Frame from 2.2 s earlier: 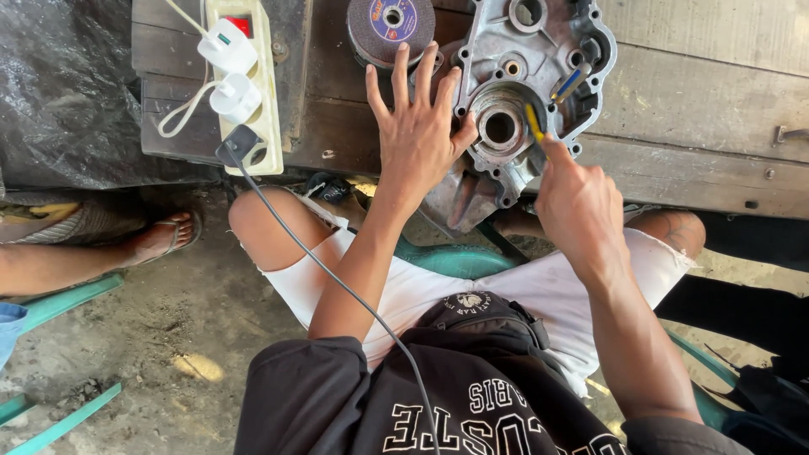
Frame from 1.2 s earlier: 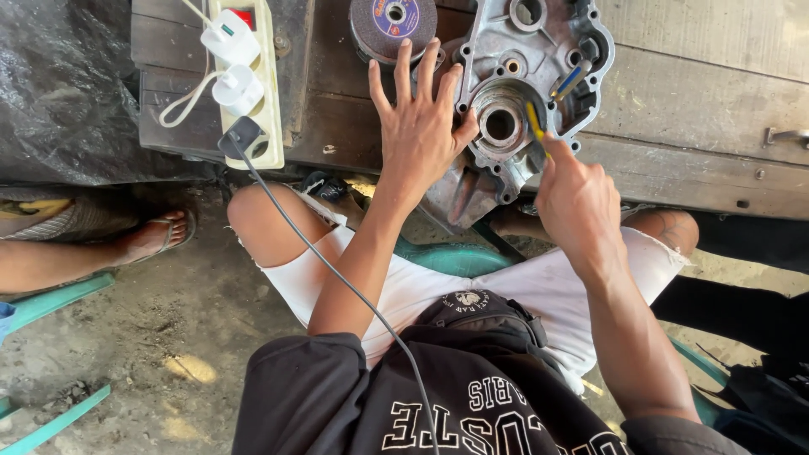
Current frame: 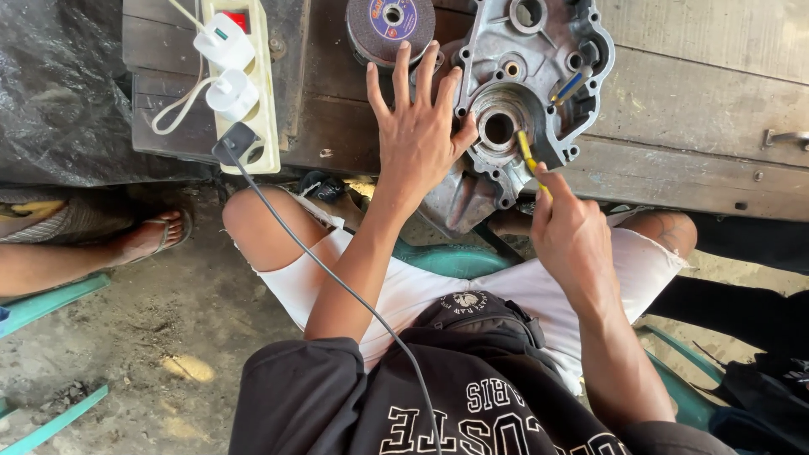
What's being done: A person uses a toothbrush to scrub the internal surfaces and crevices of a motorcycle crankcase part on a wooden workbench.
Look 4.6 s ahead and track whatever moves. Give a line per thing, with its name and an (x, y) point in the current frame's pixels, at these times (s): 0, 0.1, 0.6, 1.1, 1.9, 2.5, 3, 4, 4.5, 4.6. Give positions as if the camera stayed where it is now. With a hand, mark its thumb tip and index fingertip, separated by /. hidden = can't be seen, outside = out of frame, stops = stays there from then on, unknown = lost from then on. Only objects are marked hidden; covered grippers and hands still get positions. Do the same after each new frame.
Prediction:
yellow toothbrush: (532, 167) (534, 147) (529, 143) (528, 136) (533, 139) (534, 155) (537, 154) (532, 146) (530, 152) (528, 132)
right hand: (544, 197)/(537, 168) (546, 174)/(539, 147) (540, 171)/(529, 144) (539, 167)/(533, 138) (543, 166)/(534, 138) (549, 188)/(538, 157) (555, 187)/(542, 161) (549, 174)/(535, 149) (544, 180)/(535, 157) (543, 161)/(532, 138)

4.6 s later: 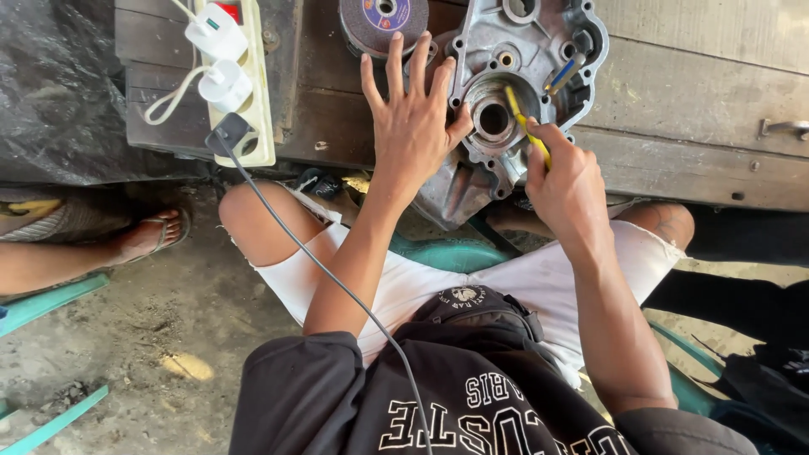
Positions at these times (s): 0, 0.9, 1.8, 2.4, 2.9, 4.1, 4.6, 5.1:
yellow toothbrush: (523, 123) (530, 127) (528, 127) (525, 150) (521, 159) (523, 135) (523, 150) (519, 155)
right hand: (538, 151)/(527, 129) (544, 157)/(532, 131) (540, 157)/(532, 132) (536, 179)/(527, 159) (531, 192)/(523, 167) (535, 165)/(526, 138) (533, 183)/(525, 158) (532, 189)/(524, 163)

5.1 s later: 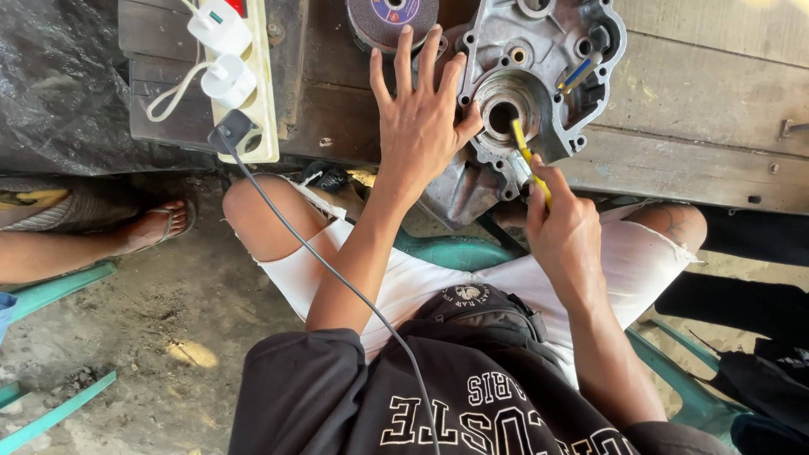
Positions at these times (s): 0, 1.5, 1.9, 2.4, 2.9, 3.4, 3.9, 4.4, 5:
yellow toothbrush: (527, 155) (546, 141) (542, 151) (541, 140) (520, 116) (510, 139) (528, 161) (554, 153) (529, 163)
right hand: (539, 191)/(533, 164) (563, 169)/(552, 143) (561, 183)/(549, 156) (560, 170)/(549, 142) (544, 145)/(528, 116) (546, 158)/(517, 145) (557, 184)/(538, 165) (587, 167)/(566, 155) (544, 202)/(536, 171)

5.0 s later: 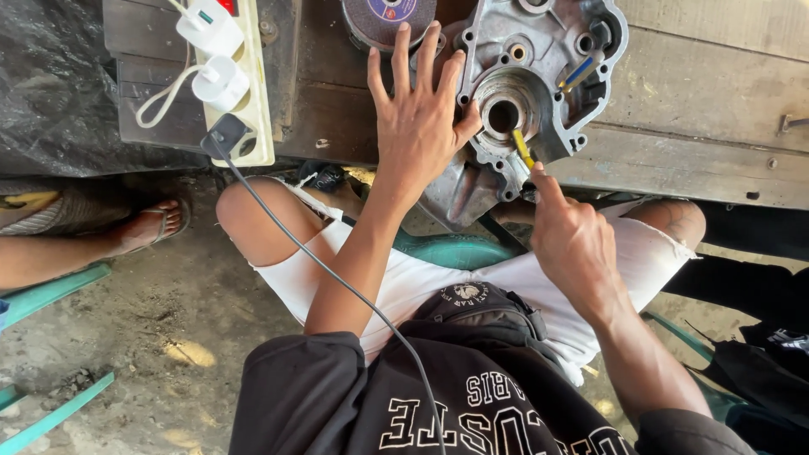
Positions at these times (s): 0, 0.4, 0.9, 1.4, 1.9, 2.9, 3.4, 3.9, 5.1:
yellow toothbrush: (530, 163) (538, 149) (537, 164) (553, 135) (549, 147) (503, 122) (548, 127) (500, 125) (502, 117)
right hand: (545, 203)/(536, 171) (551, 189)/(545, 154) (577, 202)/(555, 179) (580, 152)/(575, 147) (581, 178)/(561, 146) (527, 154)/(509, 129) (570, 157)/(559, 130) (529, 151)/(506, 127) (525, 143)/(509, 125)

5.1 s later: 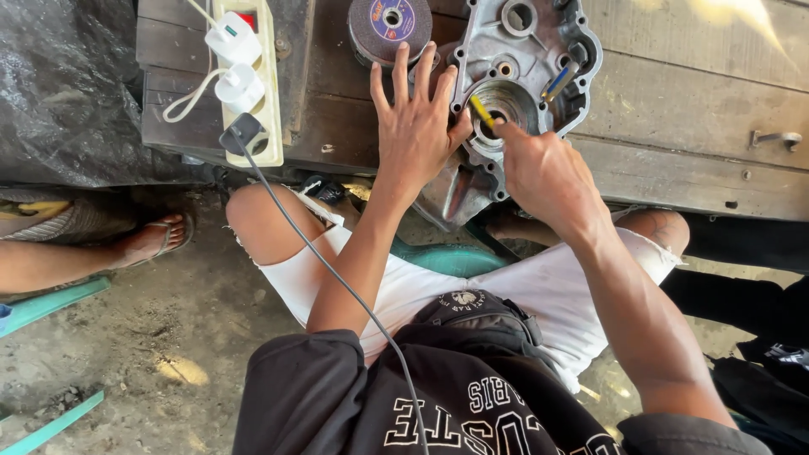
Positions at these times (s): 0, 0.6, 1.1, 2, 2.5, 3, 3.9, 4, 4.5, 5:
yellow toothbrush: (492, 124) (522, 119) (538, 155) (512, 118) (501, 117) (497, 129) (496, 145) (505, 124) (528, 140) (525, 144)
right hand: (514, 147)/(499, 132) (548, 153)/(533, 124) (551, 188)/(543, 159) (524, 151)/(517, 123) (521, 146)/(505, 122) (530, 150)/(503, 137) (526, 164)/(504, 152) (532, 144)/(512, 127) (544, 168)/(534, 146) (539, 173)/(531, 148)

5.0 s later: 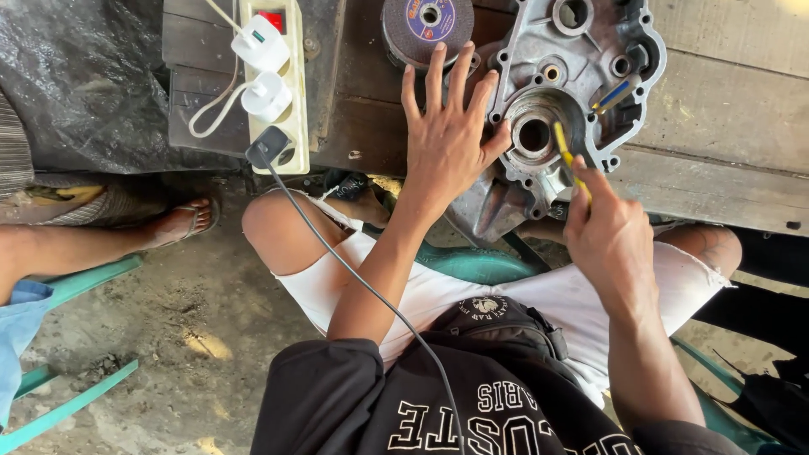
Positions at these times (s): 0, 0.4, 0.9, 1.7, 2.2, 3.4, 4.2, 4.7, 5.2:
yellow toothbrush: (569, 159) (564, 170) (560, 168) (557, 175) (551, 174) (568, 187) (533, 157) (578, 163) (529, 140)
right hand: (582, 193)/(575, 162) (574, 210)/(567, 178) (570, 208)/(565, 177) (563, 220)/(561, 182) (566, 213)/(556, 181) (590, 218)/(570, 187) (560, 184)/(537, 161) (590, 197)/(582, 167) (551, 172)/(533, 147)

